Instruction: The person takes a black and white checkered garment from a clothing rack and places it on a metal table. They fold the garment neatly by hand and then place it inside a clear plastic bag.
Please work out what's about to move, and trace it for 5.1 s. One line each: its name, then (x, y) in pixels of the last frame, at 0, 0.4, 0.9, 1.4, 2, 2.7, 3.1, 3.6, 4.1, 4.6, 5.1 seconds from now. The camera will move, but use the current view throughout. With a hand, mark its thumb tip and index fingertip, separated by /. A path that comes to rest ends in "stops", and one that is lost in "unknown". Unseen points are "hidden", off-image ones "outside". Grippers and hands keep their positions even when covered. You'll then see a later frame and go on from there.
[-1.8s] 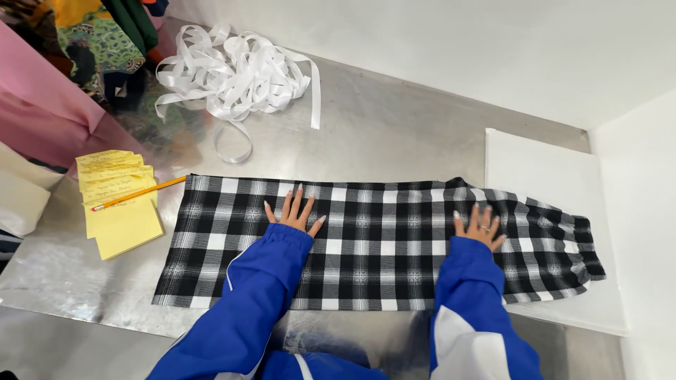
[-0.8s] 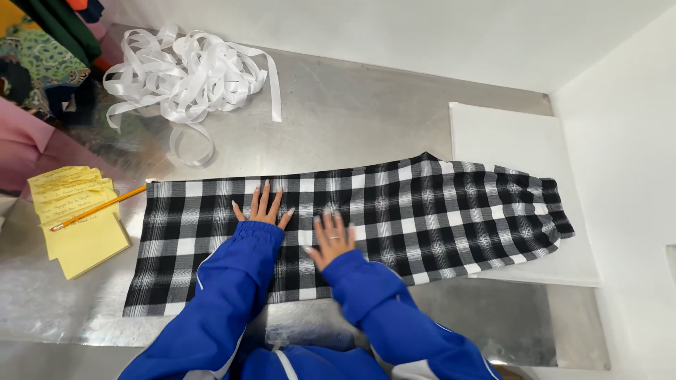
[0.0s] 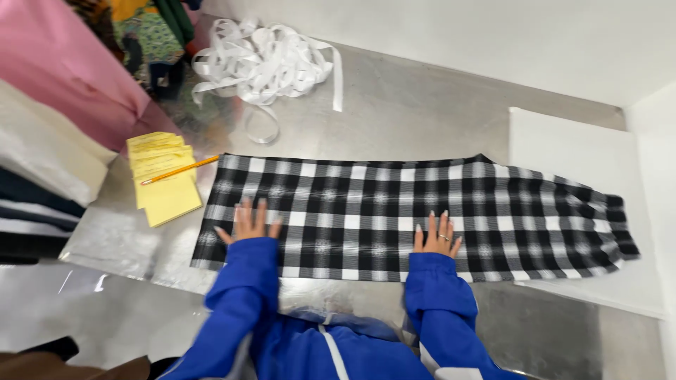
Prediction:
black and white checkered pants: (407, 218) (407, 221) (420, 222) (427, 223) (444, 219) (452, 224) (456, 222) (451, 223) (458, 221) stops
left hand: (277, 221)/(263, 200) (358, 237)/(349, 215) (225, 244)/(213, 228) (235, 207)/(212, 205) (322, 182)/(310, 181) (303, 227)/(289, 219) (303, 226)/(293, 226) (337, 226)/(331, 207) (344, 214)/(337, 195) (328, 218)/(324, 196) (312, 204)/(290, 196)
right hand: (418, 229)/(431, 215) (417, 227)/(430, 215) (422, 228)/(434, 215) (422, 230)/(433, 218) (353, 200)/(339, 201) (365, 257)/(378, 226) (360, 260)/(376, 234) (342, 209)/(350, 193) (366, 180)/(377, 183) (332, 196)/(346, 176) (369, 232)/(385, 206)

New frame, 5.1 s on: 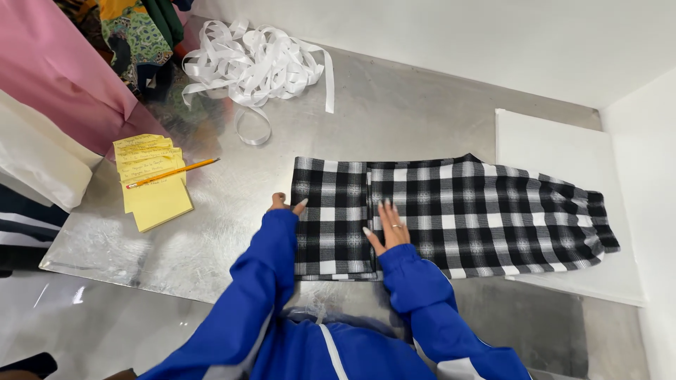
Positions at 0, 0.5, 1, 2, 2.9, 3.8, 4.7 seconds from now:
black and white checkered pants: (449, 220) (405, 211) (425, 210) (438, 219) (437, 217) (438, 222) (440, 222)
left hand: (307, 204)/(285, 197) (253, 172)/(246, 166) (380, 187)/(371, 169) (364, 219)/(354, 203) (368, 217)/(365, 200) (344, 213)/(327, 199) (372, 242)/(371, 219)
right hand: (365, 229)/(380, 203) (323, 213)/(327, 194) (408, 192)/(385, 192) (400, 223)/(413, 192) (405, 201)/(406, 186) (391, 226)/(408, 207) (403, 238)/(418, 227)

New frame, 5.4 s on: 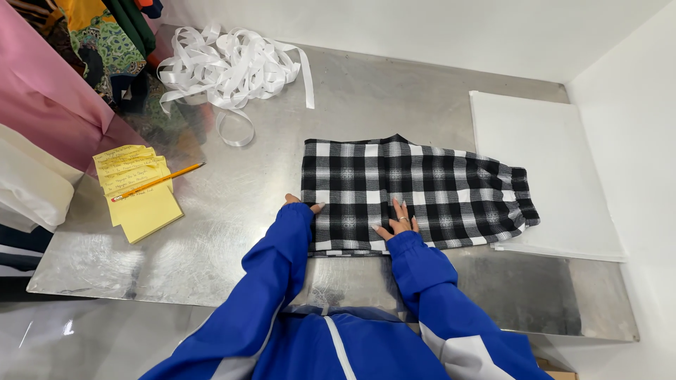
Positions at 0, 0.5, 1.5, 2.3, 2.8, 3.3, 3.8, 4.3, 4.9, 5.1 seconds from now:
black and white checkered pants: (412, 196) (405, 197) (360, 177) (354, 191) (351, 191) (348, 189) (348, 177) (396, 190) (396, 206) (392, 209)
left hand: (323, 201)/(295, 202) (314, 200)/(304, 196) (374, 170)/(368, 161) (297, 191)/(282, 187) (312, 193)/(299, 193) (307, 188)/(292, 190) (312, 138)/(307, 128) (423, 197)/(420, 183) (379, 194)/(351, 188) (385, 200)/(371, 194)
right hand: (372, 227)/(382, 225) (339, 215)/(359, 192) (398, 164)/(373, 167) (361, 196)/(374, 183) (356, 196)/(369, 175) (358, 181)/(380, 161) (416, 179)/(410, 177) (452, 179)/(434, 187) (414, 241)/(423, 218) (419, 212)/(429, 208)

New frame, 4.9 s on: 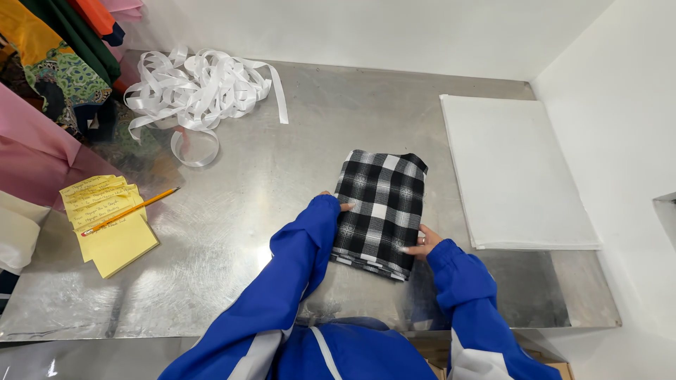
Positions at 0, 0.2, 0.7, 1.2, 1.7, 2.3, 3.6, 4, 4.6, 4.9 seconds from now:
black and white checkered pants: (378, 214) (375, 217) (288, 230) (207, 233) (197, 234) stops
clear plastic bag: (511, 171) (511, 171) (511, 171) (511, 171) (511, 171) (511, 171) (512, 157) (422, 154) (372, 160) (362, 165)
left hand: (358, 205)/(332, 200) (366, 209)/(353, 204) (254, 229)/(244, 220) (155, 238)/(138, 231) (216, 212)/(216, 209) (365, 186)/(362, 185) (385, 177)/(382, 178) (387, 183)/(382, 190) (332, 199)/(324, 192) (318, 196)/(320, 195)
right hand: (399, 248)/(406, 224) (402, 218)/(412, 213) (312, 224)/(325, 199) (270, 236)/(282, 218) (384, 254)/(388, 250) (485, 239)/(495, 235) (484, 189)/(498, 197) (392, 183)/(402, 183) (342, 212)/(345, 210) (318, 204)/(321, 205)

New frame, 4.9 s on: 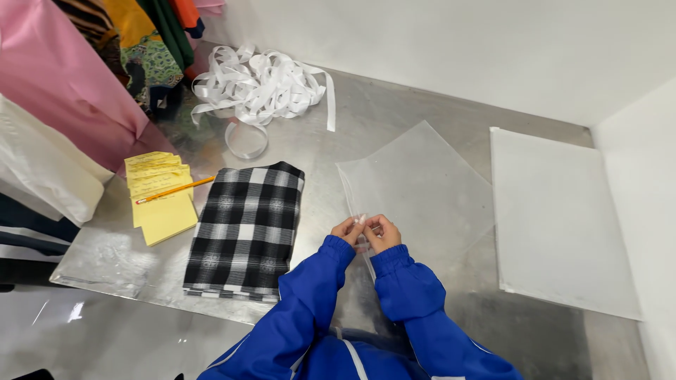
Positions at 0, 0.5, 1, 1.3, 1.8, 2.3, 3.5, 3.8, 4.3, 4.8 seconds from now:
black and white checkered pants: (247, 232) (247, 232) (247, 232) (247, 232) (247, 232) (247, 232) (256, 233) (259, 232) (296, 241) (315, 240)
clear plastic bag: (417, 195) (399, 211) (393, 204) (405, 202) (421, 204) (463, 206) (437, 212) (434, 214) (435, 221) (435, 213)
left hand: (365, 217)/(366, 215) (324, 220)/(331, 223) (342, 236)/(342, 221) (334, 230)/(335, 213) (393, 247)/(393, 224) (411, 215)/(401, 207) (235, 218)/(201, 208) (246, 208)/(218, 207) (294, 197)/(275, 189) (329, 199)/(328, 184)
right hand: (364, 224)/(366, 226) (364, 255)/(369, 247) (376, 240)/(381, 233) (389, 245)/(387, 238) (405, 230)/(399, 219) (460, 233)/(466, 224) (377, 236)/(381, 233) (377, 237)/(380, 235) (389, 243)/(392, 232) (384, 233)/(386, 228)

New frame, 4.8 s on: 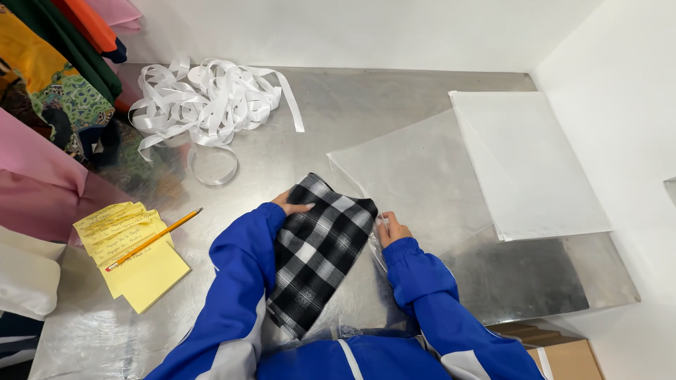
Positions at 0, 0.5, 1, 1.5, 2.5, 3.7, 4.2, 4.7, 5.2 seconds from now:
black and white checkered pants: (319, 253) (333, 257) (356, 229) (353, 226) (363, 210) (385, 214) (394, 219) (403, 219) (408, 222)
clear plastic bag: (423, 190) (413, 185) (402, 177) (395, 178) (389, 166) (373, 177) (385, 181) (381, 179) (388, 181)
left hand: (318, 207)/(311, 190) (352, 218)/(349, 199) (350, 180)/(337, 170) (341, 186)/(320, 182) (343, 190)/(315, 193) (397, 225)/(377, 244) (334, 228)/(326, 240) (347, 239)/(340, 246) (351, 237)/(334, 250)
right hand: (381, 224)/(381, 218) (377, 212)/(381, 212) (381, 226)/(380, 220) (380, 241)/(378, 222) (421, 257)/(434, 248) (441, 249)/(447, 234) (450, 253)/(457, 240) (447, 252)/(424, 261) (398, 249)/(390, 254)

